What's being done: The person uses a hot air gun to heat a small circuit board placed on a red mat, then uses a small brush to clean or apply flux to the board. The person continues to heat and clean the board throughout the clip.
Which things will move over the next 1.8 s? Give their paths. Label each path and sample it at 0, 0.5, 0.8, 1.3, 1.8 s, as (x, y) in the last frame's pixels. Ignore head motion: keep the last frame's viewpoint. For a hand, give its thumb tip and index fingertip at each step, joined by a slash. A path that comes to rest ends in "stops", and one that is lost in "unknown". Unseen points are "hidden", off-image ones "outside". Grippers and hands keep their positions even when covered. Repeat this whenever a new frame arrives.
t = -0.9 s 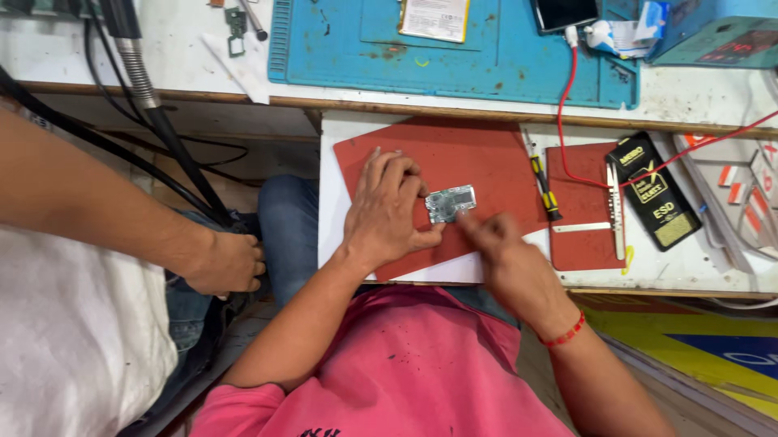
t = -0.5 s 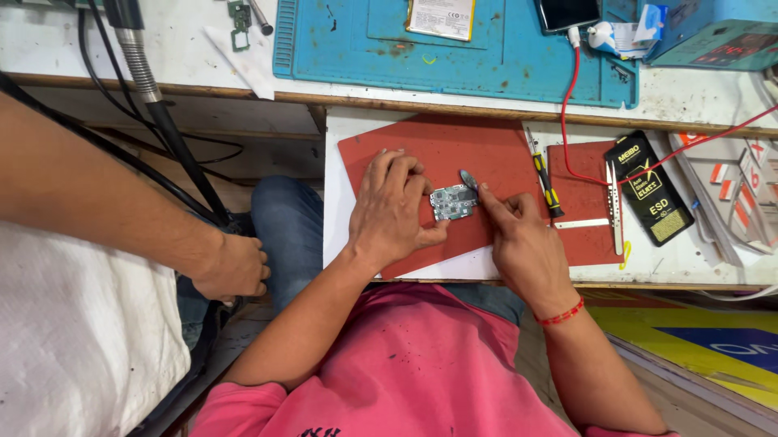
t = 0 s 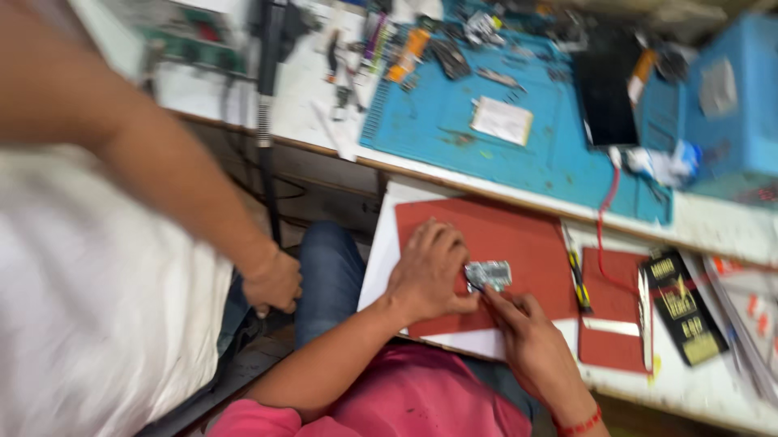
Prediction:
right hand: (497, 315)/(488, 284) (529, 314)/(520, 293) (521, 318)/(510, 294) (512, 315)/(499, 283) (511, 312)/(494, 276)

